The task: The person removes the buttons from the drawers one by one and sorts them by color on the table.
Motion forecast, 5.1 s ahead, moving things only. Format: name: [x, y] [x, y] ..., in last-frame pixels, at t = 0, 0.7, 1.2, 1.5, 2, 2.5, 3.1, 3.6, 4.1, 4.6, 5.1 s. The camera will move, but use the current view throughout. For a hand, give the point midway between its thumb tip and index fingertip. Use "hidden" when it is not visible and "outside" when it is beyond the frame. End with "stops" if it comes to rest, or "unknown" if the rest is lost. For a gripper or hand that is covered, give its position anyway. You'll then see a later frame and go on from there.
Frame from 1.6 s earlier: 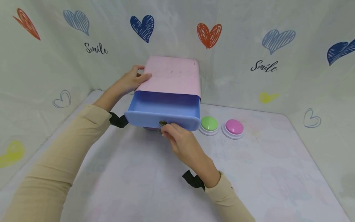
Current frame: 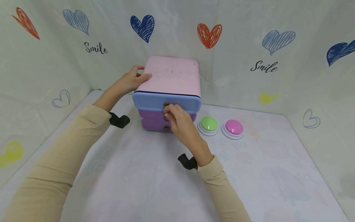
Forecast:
purple drawer: [162, 115] [162, 115] [162, 115] [162, 115] [162, 115] [162, 115] [168, 114] [168, 114] [167, 117] [166, 119] [167, 121]
right hand: [163, 114] [163, 110] [161, 110] [161, 111] [165, 123] [165, 127] [166, 124] [166, 124] [166, 128] [166, 133] [165, 138]

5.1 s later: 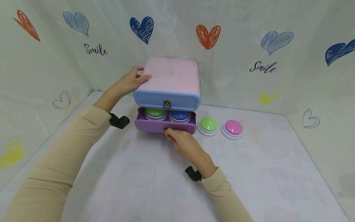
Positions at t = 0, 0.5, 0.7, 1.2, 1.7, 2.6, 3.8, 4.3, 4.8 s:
purple drawer: [166, 122] [166, 124] [166, 124] [166, 124] [165, 124] [164, 128] [164, 133] stops
right hand: [164, 138] [164, 142] [163, 143] [163, 143] [163, 144] [162, 154] [160, 168] [158, 171] [163, 167]

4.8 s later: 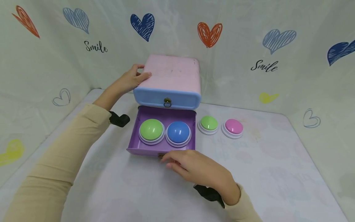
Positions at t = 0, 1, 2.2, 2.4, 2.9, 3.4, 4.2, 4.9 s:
blue button with white base: [178, 133] [178, 133] [178, 133] [178, 133] [178, 133] [178, 134] [182, 131] [203, 121]
right hand: [164, 166] [181, 139] [175, 138] [174, 138] [173, 138] [173, 138] [177, 135] [201, 123]

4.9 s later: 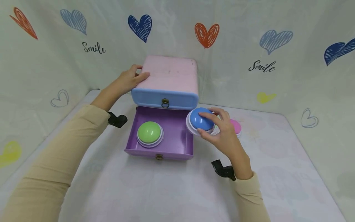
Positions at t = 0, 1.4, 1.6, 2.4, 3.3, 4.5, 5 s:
blue button with white base: [201, 121] [256, 122] [257, 128] [255, 131] stops
right hand: [198, 124] [256, 121] [258, 125] [257, 129] [257, 129] [260, 130] [256, 121]

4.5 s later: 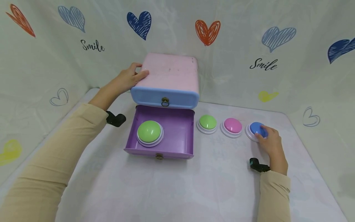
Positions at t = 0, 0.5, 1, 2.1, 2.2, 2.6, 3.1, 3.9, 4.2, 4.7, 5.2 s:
right hand: [261, 129] [257, 120] [242, 118] [176, 139] [174, 139] [162, 134] [151, 135] [148, 139] stops

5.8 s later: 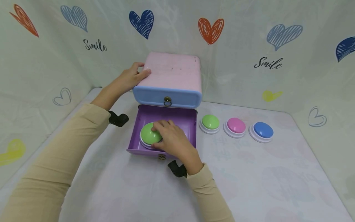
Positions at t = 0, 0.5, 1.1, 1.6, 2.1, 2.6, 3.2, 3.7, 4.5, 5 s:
green button with white base: [152, 134] [152, 134] [154, 134] [159, 131] [171, 130] [197, 130] [215, 133] [214, 139] [212, 143] [212, 143]
right hand: [150, 140] [151, 139] [151, 138] [157, 135] [170, 134] [195, 135] [216, 136] [214, 142] [212, 146] [212, 147]

